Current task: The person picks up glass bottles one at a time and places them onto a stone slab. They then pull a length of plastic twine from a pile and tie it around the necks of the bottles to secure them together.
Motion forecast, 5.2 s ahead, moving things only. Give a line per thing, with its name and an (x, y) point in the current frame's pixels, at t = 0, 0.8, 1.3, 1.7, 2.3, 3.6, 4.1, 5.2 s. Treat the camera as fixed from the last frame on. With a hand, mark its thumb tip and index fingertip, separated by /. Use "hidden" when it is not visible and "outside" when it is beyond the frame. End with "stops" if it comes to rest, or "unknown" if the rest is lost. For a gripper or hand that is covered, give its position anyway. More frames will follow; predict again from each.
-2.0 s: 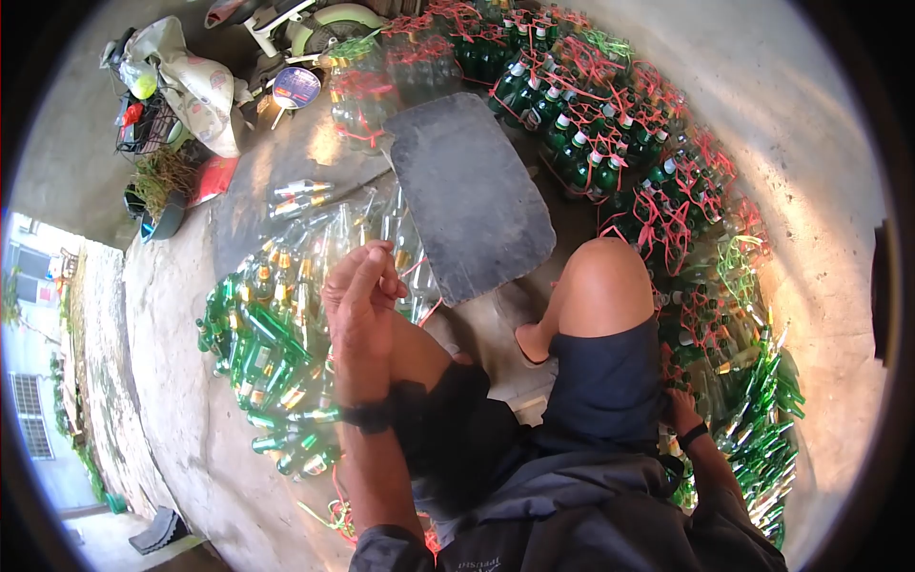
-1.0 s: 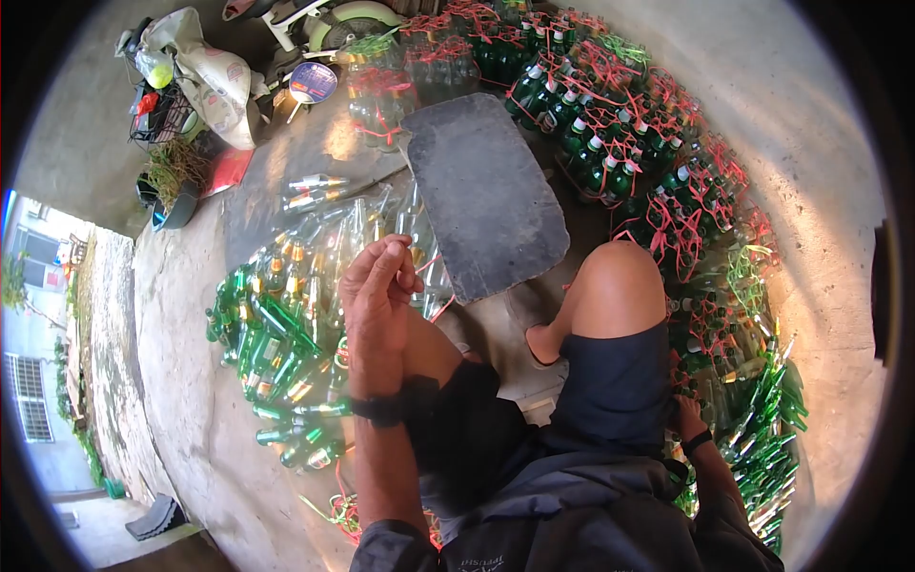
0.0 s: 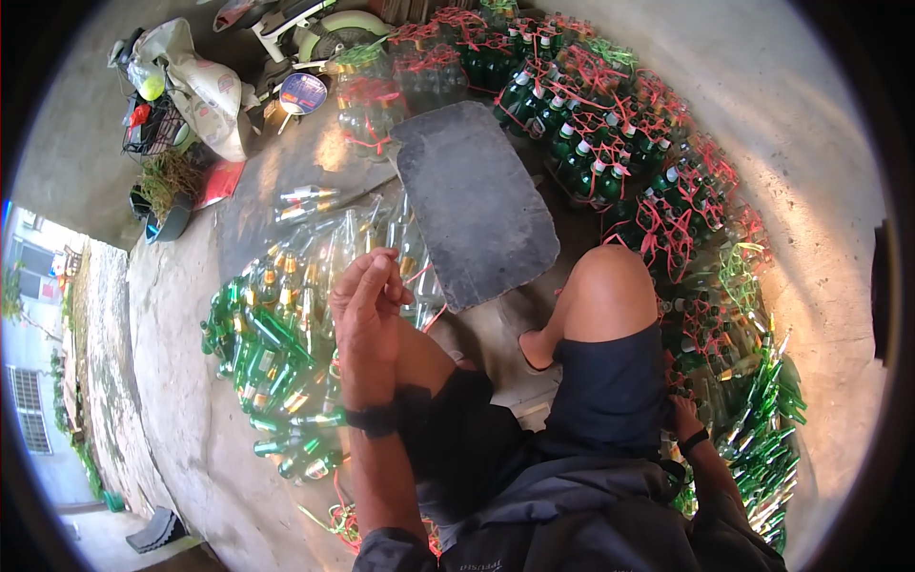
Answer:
red plastic twine: hidden (341, 374) (341, 374) (341, 374) (360, 358) (393, 384) (387, 403) (387, 403)
clear glass bottle: hidden hidden hidden hidden hidden hidden (317, 306) (339, 252)
left hand: (379, 259)/(392, 251) (325, 285)/(337, 275) (332, 375)/(339, 370) (372, 389)/(375, 385) (373, 344)/(364, 333) (402, 410)/(404, 411) (381, 468)/(382, 467) (353, 279)/(346, 272)
right hand: (663, 410)/(664, 403) (662, 422)/(664, 402) (671, 406)/(670, 391) (664, 301)/(657, 281) (601, 290)/(593, 276) (594, 286)/(586, 273) (591, 287)/(585, 275) (609, 293)/(605, 277)

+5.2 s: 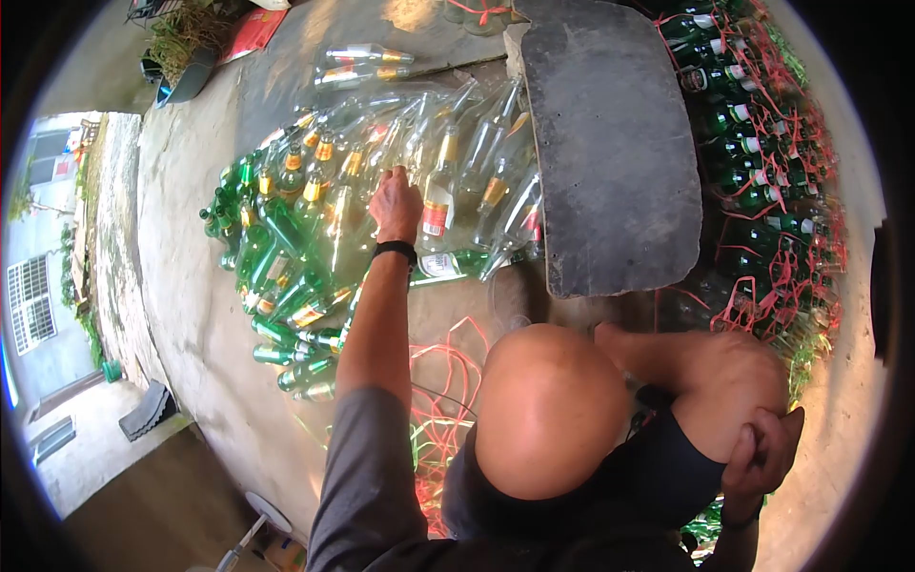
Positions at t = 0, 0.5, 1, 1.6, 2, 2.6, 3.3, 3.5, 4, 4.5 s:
clear glass bottle: (406, 160) (391, 184) (379, 224) (462, 140) (605, 83) (605, 79) (603, 82) (600, 81) stops
left hand: (413, 187)/(404, 174) (399, 200)/(381, 182) (384, 197)/(360, 201) (474, 85)/(447, 82) (605, 33)/(579, 21) (618, 35)/(585, 19) (632, 42)/(606, 23) (635, 49)/(599, 17) (412, 154)/(403, 140) (394, 143)/(380, 124)
right hand: (754, 427)/(763, 411) (755, 427)/(762, 411) (752, 430)/(759, 420) (741, 444)/(751, 439) (745, 445)/(756, 438) (743, 443)/(755, 435) (743, 441)/(756, 433) (746, 439)/(757, 432) (750, 434)/(758, 424) (754, 430)/(760, 417)

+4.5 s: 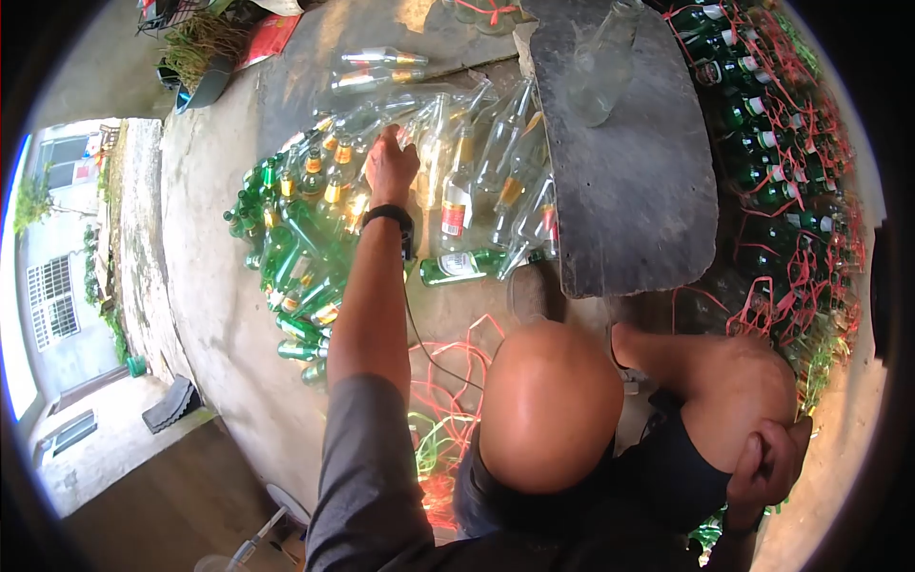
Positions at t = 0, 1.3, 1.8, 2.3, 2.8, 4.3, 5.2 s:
clear glass bottle: (600, 74) (600, 74) (600, 74) (600, 74) (600, 74) (600, 74) (663, 91)
clear glass bottle: (412, 132) (402, 166) (386, 183) (384, 197) (573, 181) (645, 90) (607, 80)
left hand: (410, 145)/(395, 128) (403, 166)/(386, 155) (376, 173)/(366, 165) (369, 176)/(359, 176) (561, 143)/(549, 115) (689, 53)/(662, 42) (692, 60)/(656, 22)
right hand: (761, 438)/(768, 425) (762, 434)/(770, 423) (760, 434)/(768, 425) (751, 445)/(759, 439) (746, 455)/(755, 456) (753, 454)/(763, 454) (754, 453)/(764, 451)

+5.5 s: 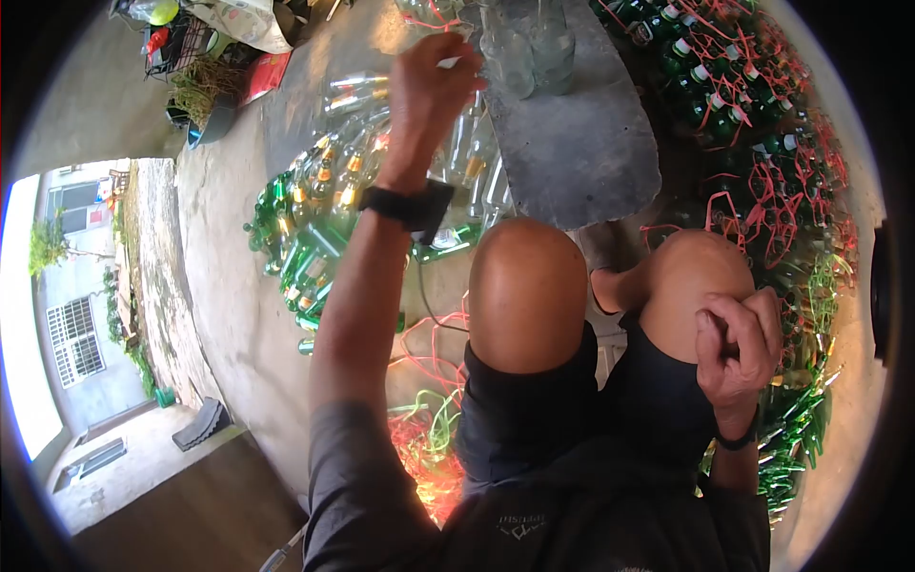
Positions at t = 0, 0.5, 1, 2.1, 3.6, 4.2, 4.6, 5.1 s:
clear bottle with gold and red labels: (403, 152) (403, 152) (403, 149) (411, 197) (586, 103) (606, 43) (590, 44) (588, 48)
left hand: (477, 57)/(466, 44) (400, 176)/(401, 174) (420, 137)/(409, 130) (401, 167)/(395, 168) (549, 95)/(516, 40) (394, 15)/(410, 6) (414, 30)/(422, 24) (402, 29)/(420, 25)
right hand: (710, 312)/(717, 300) (714, 302)/(714, 286) (723, 306)/(727, 291) (719, 295)/(716, 279) (584, 111)/(594, 63) (604, 18)/(626, 11) (587, 27)/(610, 22) (588, 26)/(606, 24)

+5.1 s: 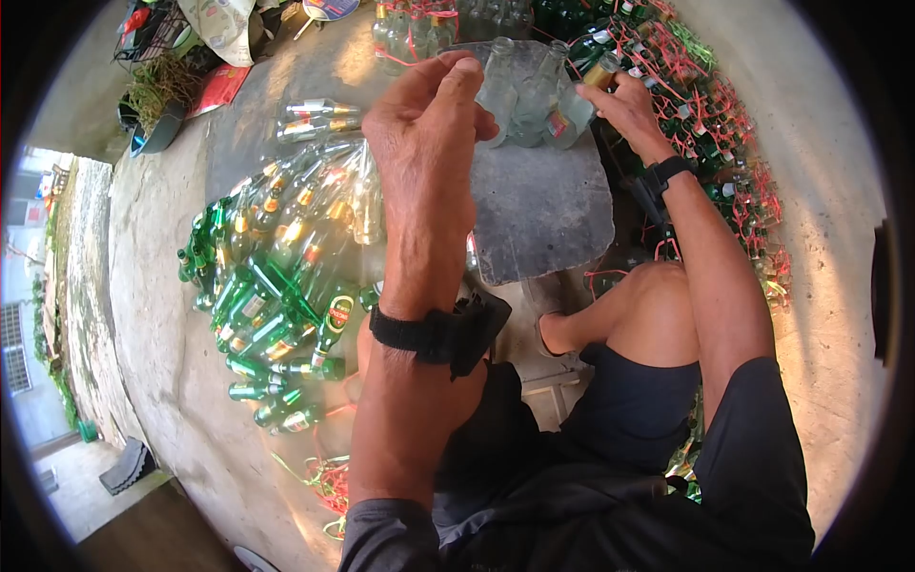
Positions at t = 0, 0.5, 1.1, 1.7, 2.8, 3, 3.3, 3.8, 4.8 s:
clear glass bottle: hidden hidden (366, 199) (361, 180) (362, 183) (386, 178) (433, 178) (493, 173) (511, 147)
left hand: (467, 60)/(471, 60) (403, 67)/(405, 58) (303, 159)/(303, 151) (373, 203)/(352, 191) (385, 205)/(352, 184) (409, 204)/(377, 174) (448, 219)/(419, 166) (509, 215)/(474, 148) (444, 296)/(432, 284)
right hand: (580, 87)/(592, 87) (579, 95)/(587, 83) (592, 118)/(606, 100) (619, 158)/(625, 133) (590, 151)/(586, 127) (535, 146)/(533, 117) (450, 164)/(462, 119) (487, 136)/(513, 121) (514, 103)/(544, 101)

